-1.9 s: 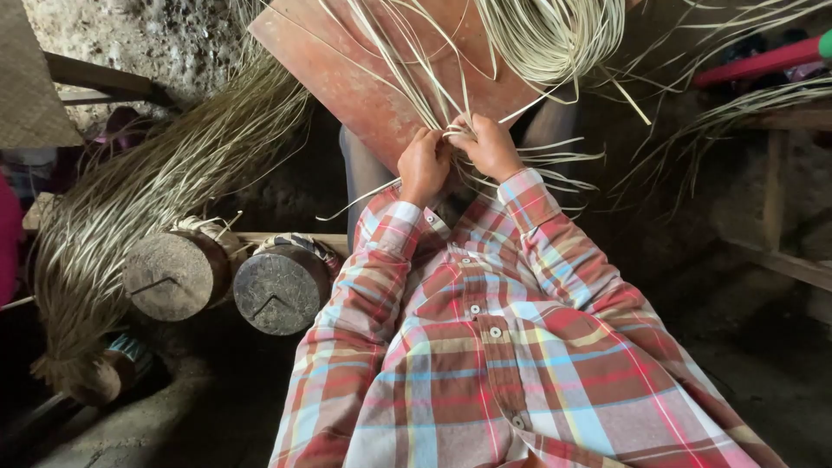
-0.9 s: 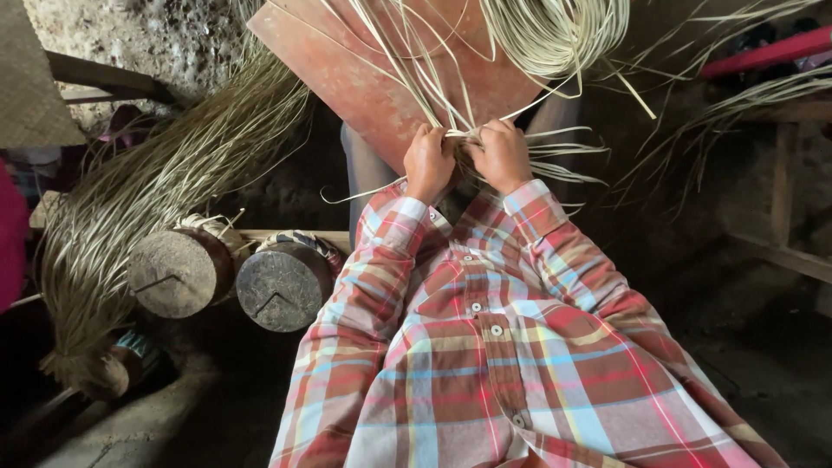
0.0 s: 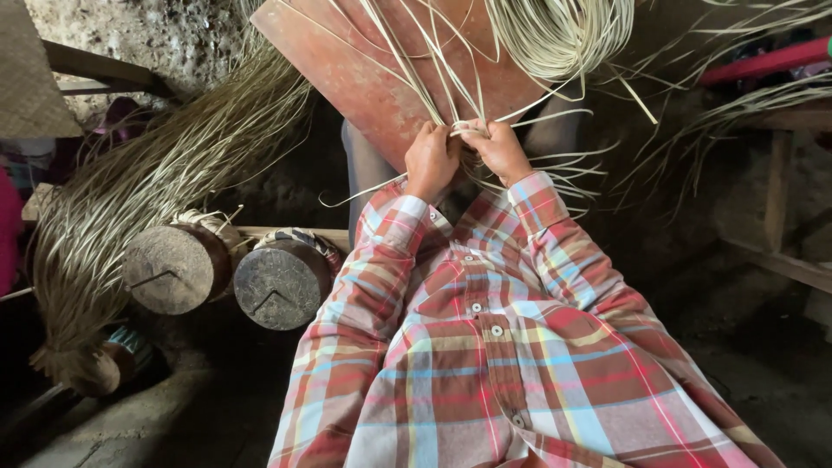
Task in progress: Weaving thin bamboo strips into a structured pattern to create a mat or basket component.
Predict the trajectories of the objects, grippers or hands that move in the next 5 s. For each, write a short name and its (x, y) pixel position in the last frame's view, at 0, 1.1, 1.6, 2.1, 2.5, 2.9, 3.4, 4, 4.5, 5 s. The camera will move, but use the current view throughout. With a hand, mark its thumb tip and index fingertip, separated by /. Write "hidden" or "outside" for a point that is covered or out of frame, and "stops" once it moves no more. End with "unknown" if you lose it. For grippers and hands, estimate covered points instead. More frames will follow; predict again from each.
partly woven bamboo strips: (456, 129) (457, 132) (463, 127) (456, 141) (456, 141) (456, 142) (456, 146) (455, 144) (444, 137) (447, 139)
left hand: (458, 139)/(451, 135) (456, 139)/(452, 139) (457, 131)/(456, 126) outside (452, 144)/(444, 141) (451, 141)/(445, 151) (449, 142)/(446, 150) (443, 147)/(448, 145) (439, 148)/(442, 148) (437, 128)/(436, 152)
right hand: (452, 133)/(451, 127) (469, 166)/(471, 152) (471, 170)/(473, 155) (464, 158)/(463, 130) (467, 161)/(464, 131) (480, 190)/(488, 157) (505, 181)/(501, 167) (453, 157)/(459, 163) (442, 137)/(438, 144) (476, 47)/(468, 27)

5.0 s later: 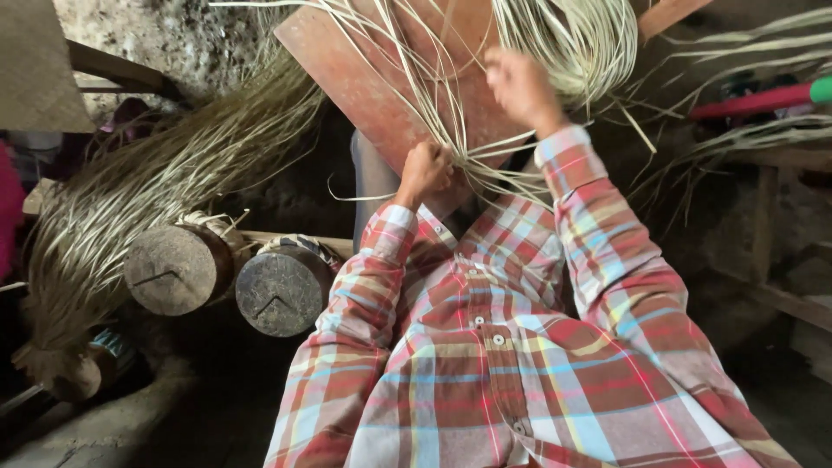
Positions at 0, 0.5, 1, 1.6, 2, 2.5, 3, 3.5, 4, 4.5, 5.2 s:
left hand: (449, 145)/(447, 169) (451, 150)/(445, 160) (431, 150)/(428, 139) (370, 162)/(372, 163) (454, 189)/(433, 175) (452, 165)/(449, 166) (448, 172)/(446, 170) (451, 169)/(449, 165) stops
right hand: (491, 72)/(484, 53) (491, 115)/(496, 112) (479, 193)/(481, 187) (487, 150)/(484, 150) (465, 150)/(465, 148) (462, 154)/(465, 152) (471, 155)/(473, 152) (458, 159)/(453, 155) (449, 158)/(448, 151) (456, 176)/(456, 173) (464, 171)/(464, 171)

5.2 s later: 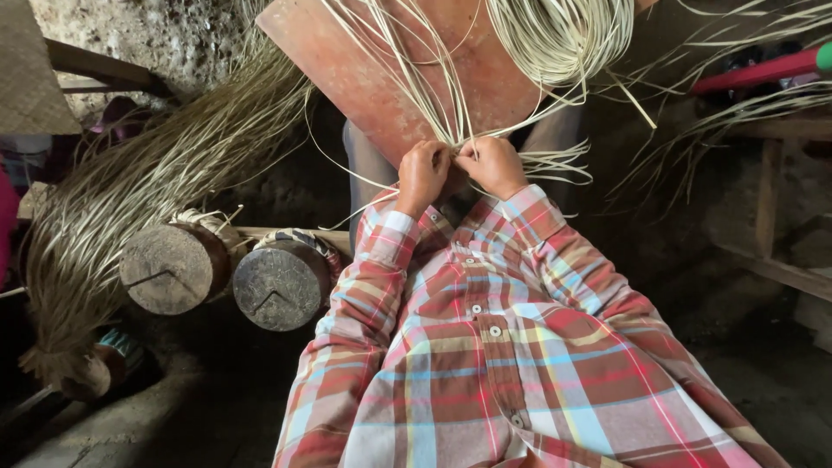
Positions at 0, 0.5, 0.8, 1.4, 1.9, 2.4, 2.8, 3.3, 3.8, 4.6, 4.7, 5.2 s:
right hand: (458, 157)/(458, 158) (457, 145)/(454, 145) (442, 132)/(441, 127) (454, 164)/(457, 152) (462, 139)/(468, 134) (462, 156)/(465, 157) (448, 127)/(446, 118) (447, 139)/(459, 134) (464, 152)/(471, 152) (471, 146)/(481, 152) (470, 144)/(474, 142) (487, 144)/(495, 135)

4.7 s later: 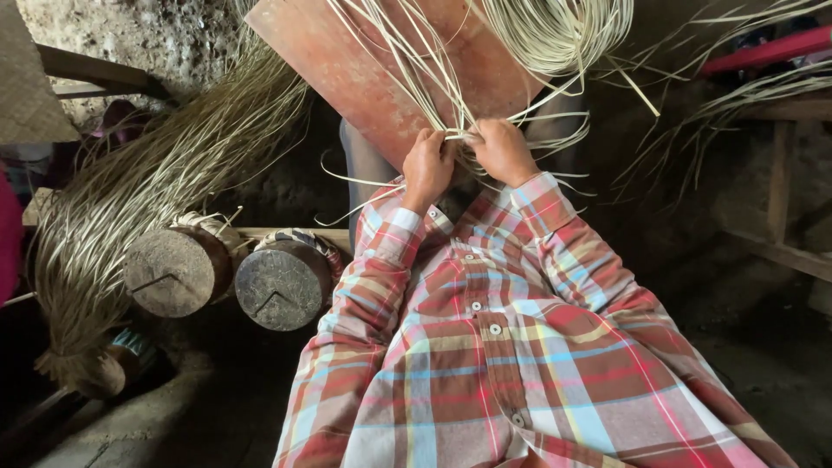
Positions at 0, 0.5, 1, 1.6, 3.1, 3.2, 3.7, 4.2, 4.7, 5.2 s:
left hand: (455, 142)/(449, 141) (454, 142)/(446, 143) (453, 141)/(445, 143) (450, 144)/(445, 142) (453, 144)/(450, 144) (453, 145)/(448, 139) (423, 83)/(427, 86) (414, 140)/(402, 129) (433, 156)/(437, 153) (439, 158)/(435, 156)
right hand: (466, 138)/(470, 136) (484, 138)/(491, 129) (476, 135)/(483, 138) (450, 133)/(453, 139) (462, 171)/(462, 136) (459, 172)/(458, 135) (442, 172)/(460, 131) stops

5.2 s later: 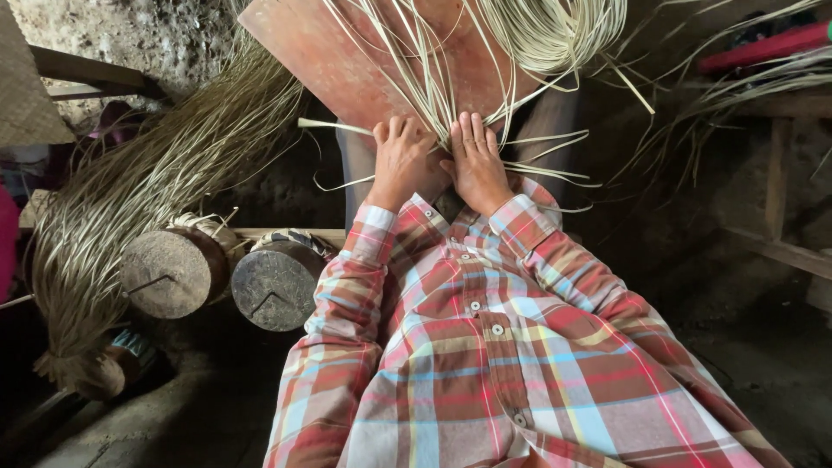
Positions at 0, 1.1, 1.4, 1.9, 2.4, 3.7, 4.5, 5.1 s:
single long bamboo strip: hidden hidden hidden hidden (574, 75) (623, 62) (606, 61) (600, 74)
left hand: (433, 151)/(429, 149) (438, 143)/(434, 144) (436, 143)/(432, 143) (437, 142)/(432, 143) (436, 141)/(431, 142) (441, 140)/(434, 137) (435, 137)/(429, 134) (550, 83)/(589, 55)
right hand: (439, 164)/(454, 124) (558, 227)/(567, 224) (533, 95)/(533, 97) (621, 140)/(612, 166) (571, 86)/(567, 82) (650, 50)/(623, 54) (612, 53)/(607, 54) (602, 89)/(598, 87)

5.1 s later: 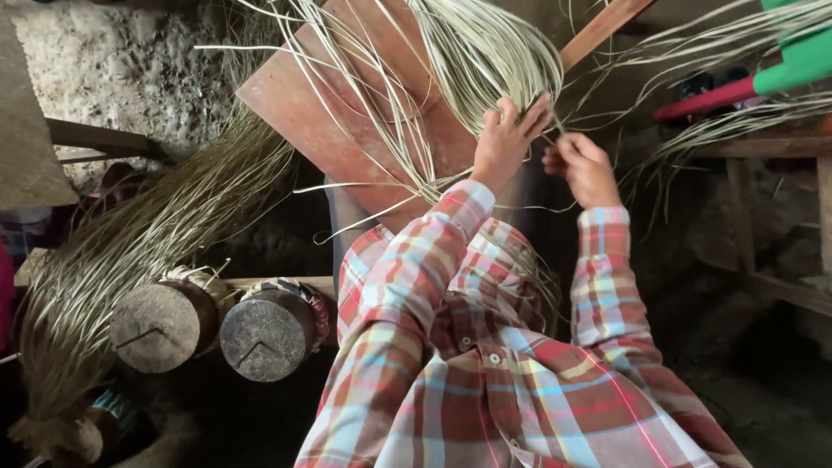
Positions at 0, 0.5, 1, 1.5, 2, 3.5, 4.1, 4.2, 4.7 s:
single long bamboo strip: (560, 130) (738, 259) (558, 235) (495, 207) (475, 200) (466, 149) (484, 175) (490, 174) (499, 150)
left hand: (518, 138)/(549, 114) (524, 154)/(553, 126) (465, 187)/(469, 167) (451, 193)/(456, 189) (437, 175)/(442, 175) (349, 275)/(348, 286) (320, 297)/(324, 296) (330, 288)/(334, 290) (364, 263)/(362, 266)
right hand: (564, 143)/(560, 141) (831, 311)/outside (466, 179)/(465, 176) (450, 200)/(457, 193) (450, 200)/(451, 213) (528, 70)/(515, 73) (603, 85)/(591, 85) (617, 82)/(602, 83) (661, 57)/(659, 73)

